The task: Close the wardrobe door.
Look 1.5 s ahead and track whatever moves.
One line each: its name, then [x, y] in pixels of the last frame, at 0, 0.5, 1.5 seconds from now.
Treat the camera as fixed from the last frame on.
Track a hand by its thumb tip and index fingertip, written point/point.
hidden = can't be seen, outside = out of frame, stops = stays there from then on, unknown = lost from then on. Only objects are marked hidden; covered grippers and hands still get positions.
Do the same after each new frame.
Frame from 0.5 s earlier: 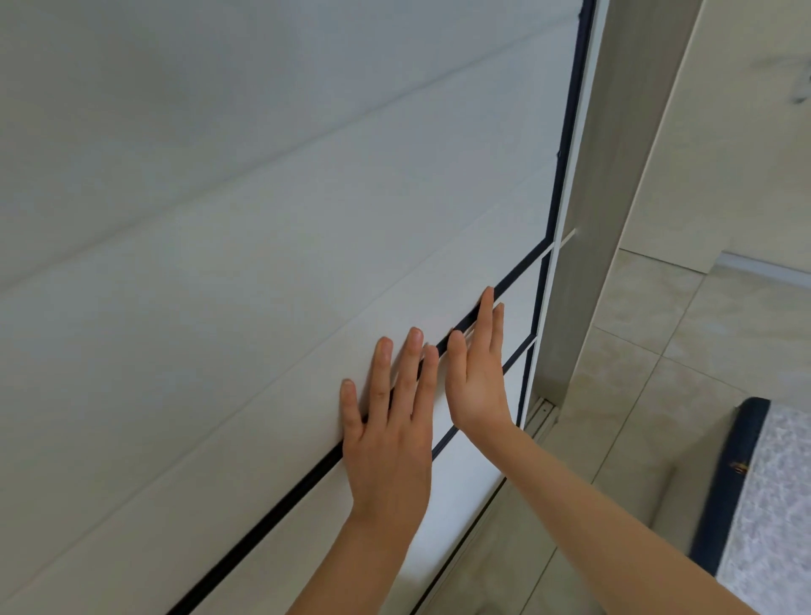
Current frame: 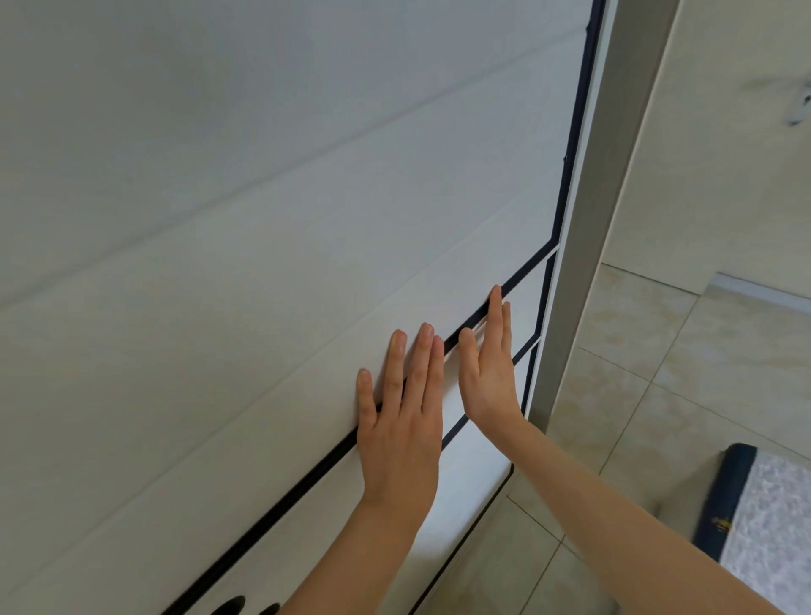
white sliding wardrobe door with black trim: [329, 327] [410, 267] [422, 257]
left hand: [405, 402]/[427, 333] [477, 333]/[497, 266] [492, 322]/[514, 258]
right hand: [467, 325]/[496, 285] [527, 271]/[550, 236] [540, 251]/[564, 219]

